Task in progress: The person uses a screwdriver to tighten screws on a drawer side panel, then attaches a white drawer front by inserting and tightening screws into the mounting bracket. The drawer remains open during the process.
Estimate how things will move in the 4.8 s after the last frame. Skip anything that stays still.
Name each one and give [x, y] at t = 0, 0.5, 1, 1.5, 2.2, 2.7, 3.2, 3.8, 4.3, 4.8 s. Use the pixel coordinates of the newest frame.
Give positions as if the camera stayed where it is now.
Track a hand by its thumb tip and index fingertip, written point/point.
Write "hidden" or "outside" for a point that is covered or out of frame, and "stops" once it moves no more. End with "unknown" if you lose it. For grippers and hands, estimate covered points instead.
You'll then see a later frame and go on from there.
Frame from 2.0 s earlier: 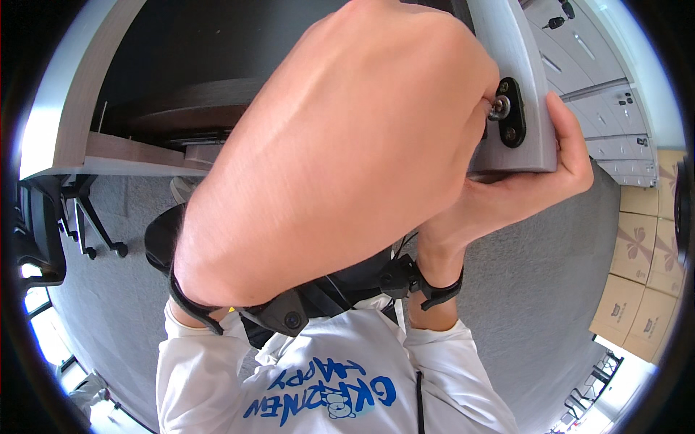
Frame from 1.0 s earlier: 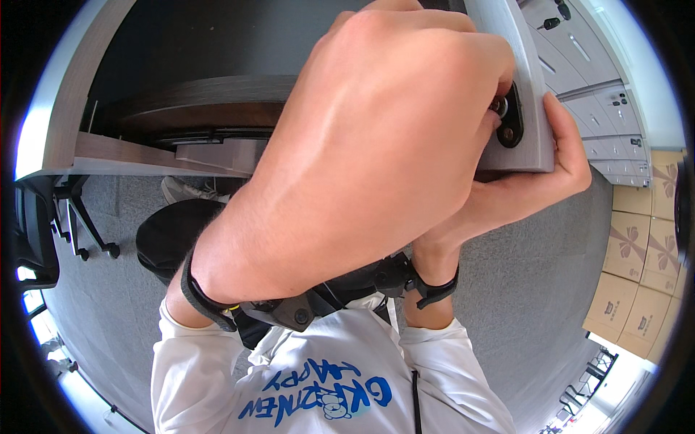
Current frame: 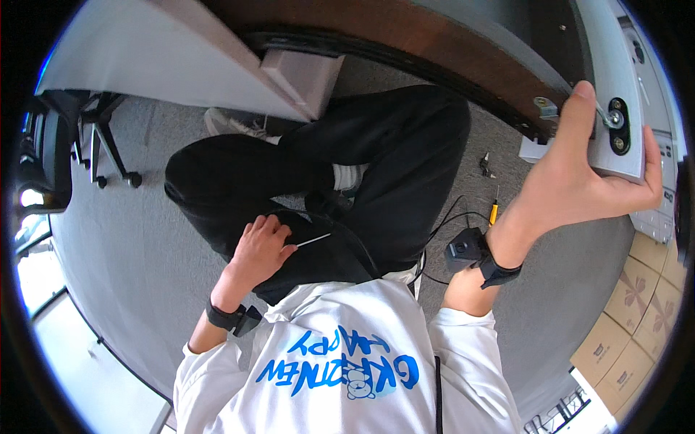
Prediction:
black and yellow screwdriver: [293, 246] [285, 252] [335, 257] [224, 284] [418, 52] [414, 63] [414, 44] [428, 21] [445, 8] [410, 25]
left hand: [291, 246]/[286, 233] [264, 271]/[263, 241] [284, 287]/[276, 245] [209, 294]/[198, 265] [313, 103]/[302, 17] [321, 93]/[320, 21] [307, 70]/[321, 4] [298, 20]/outside outside [293, 29]/outside
right hand: [572, 76]/[643, 130] [572, 81]/[639, 127] [554, 82]/[635, 127] [556, 87]/[638, 135] [548, 90]/[635, 132] [547, 94]/[636, 130] [546, 86]/[638, 133] [552, 89]/[641, 134] stops

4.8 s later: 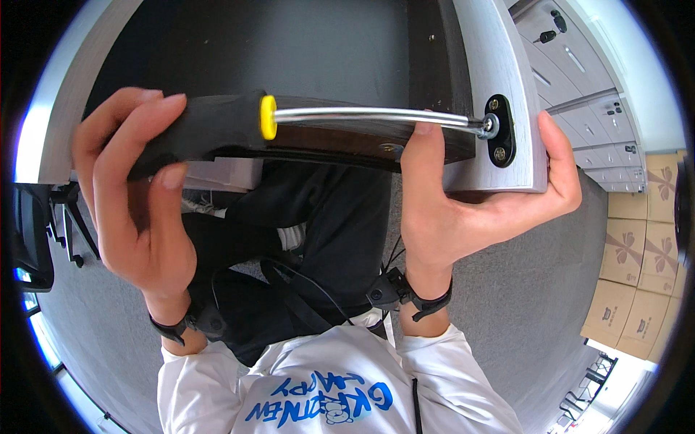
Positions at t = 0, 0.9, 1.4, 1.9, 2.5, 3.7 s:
black and yellow screwdriver: [258, 117] [271, 95] [290, 73] [303, 73] [310, 74] [319, 72]
left hand: [172, 156]/[174, 105] [160, 139]/[180, 81] [167, 91]/[210, 53] [196, 85]/[212, 67] [204, 99]/[217, 49] [212, 99]/[254, 53]

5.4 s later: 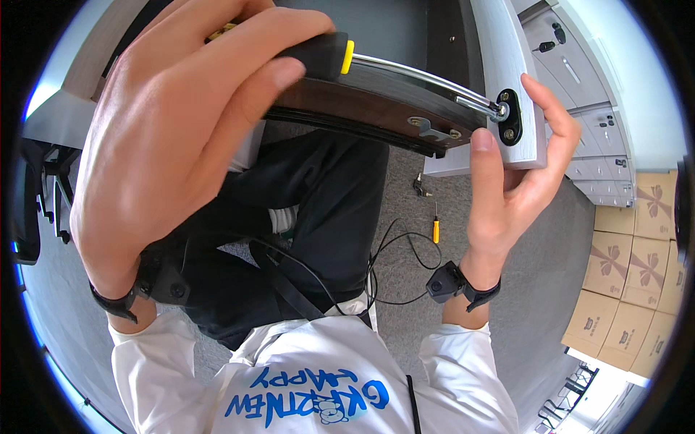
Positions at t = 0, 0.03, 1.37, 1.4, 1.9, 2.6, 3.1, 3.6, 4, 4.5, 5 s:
black and yellow screwdriver: [338, 55] [338, 55] [343, 57] [348, 66] [338, 65] [340, 61] [351, 61] [337, 47] [340, 53] [342, 51] [353, 47]
left hand: [252, 72]/[297, 36] [249, 73]/[296, 36] [287, 52]/[336, 29] [290, 52]/[340, 29] [292, 52]/[357, 41] [285, 64]/[347, 37] [277, 80]/[328, 40] [283, 67]/[294, 23] [253, 53]/[287, 22] [299, 57]/[326, 22] [288, 40]/[328, 18]
right hand: [481, 128]/[529, 82] [480, 127]/[529, 81] [474, 132]/[532, 81] [475, 132]/[532, 81] [474, 134]/[528, 79] [475, 127]/[529, 81] [501, 122]/[506, 100] [504, 126]/[506, 103] [508, 127]/[508, 101] [507, 125]/[507, 103] [511, 130]/[510, 106]

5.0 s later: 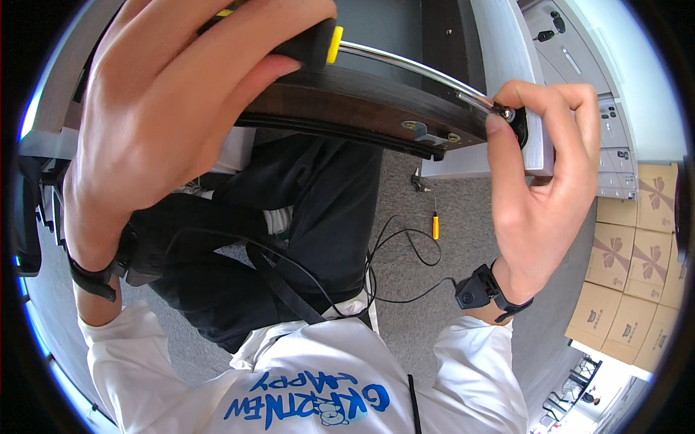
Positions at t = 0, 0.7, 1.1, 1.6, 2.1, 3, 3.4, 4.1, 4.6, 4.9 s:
black and yellow screwdriver: [325, 44] [338, 46] [336, 46] [326, 43] [329, 48] [318, 62] [253, 207] [311, 269] [347, 275] [347, 275]
left hand: [255, 43]/[294, 15] [247, 55]/[292, 19] [297, 36]/[330, 8] [222, 68]/[257, 24] [251, 67]/[278, 26] [229, 83]/[265, 36] [245, 223]/[237, 180] [304, 277]/[309, 262] [346, 240]/[368, 223] [449, 135]/[491, 95]
right hand: [508, 127]/[507, 101] [510, 131]/[502, 105] [510, 130]/[505, 106] [502, 121]/[499, 102] [508, 126]/[502, 104] [502, 124]/[500, 105] [497, 131]/[497, 85] [482, 189]/[535, 96] [453, 184]/[532, 95] [458, 191]/[533, 97]

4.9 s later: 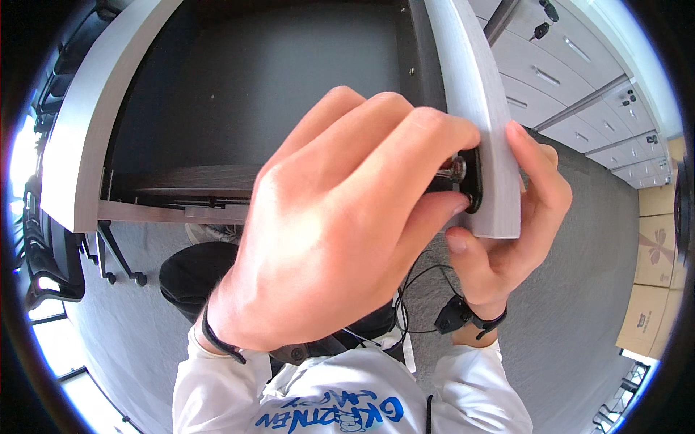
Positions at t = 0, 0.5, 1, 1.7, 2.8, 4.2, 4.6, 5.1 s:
black and yellow screwdriver: [343, 329] [343, 329] [343, 329] hidden [325, 311] [276, 168] [281, 168] [281, 163]
left hand: [413, 196]/[446, 146] [413, 169]/[429, 145] [400, 193]/[425, 163] [376, 188]/[395, 174] [285, 317]/[288, 298] [169, 220]/[163, 181] [171, 218]/[167, 177] [167, 222]/[158, 177]
right hand: [426, 253]/[508, 127] [430, 287]/[515, 133] [436, 258]/[517, 130] [450, 252]/[529, 124] [464, 211]/[534, 113] [458, 234]/[539, 130] stops

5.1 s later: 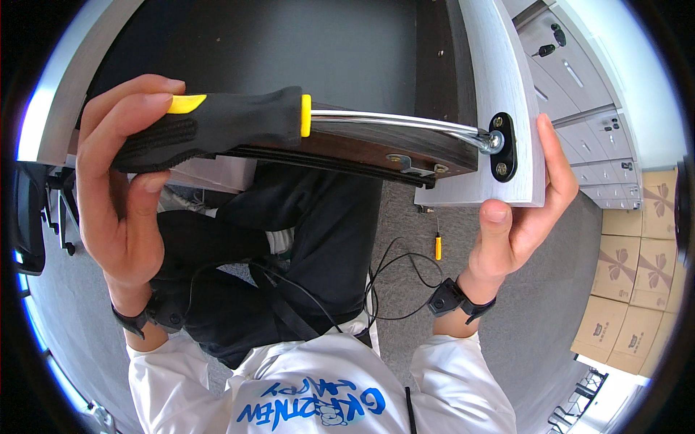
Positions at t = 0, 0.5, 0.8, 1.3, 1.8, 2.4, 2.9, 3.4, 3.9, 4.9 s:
black and yellow screwdriver: [295, 115] [289, 125] [286, 120] [285, 115] [288, 119] [292, 90] [309, 69] [313, 73] [324, 80] [315, 83]
left hand: [150, 166]/[154, 102] [147, 175]/[149, 108] [148, 172]/[152, 104] [145, 166]/[151, 99] [151, 172]/[157, 101] [151, 124]/[192, 60] [189, 67]/[222, 40] [213, 88]/[239, 49] [209, 93]/[243, 47] [206, 99]/[236, 41]

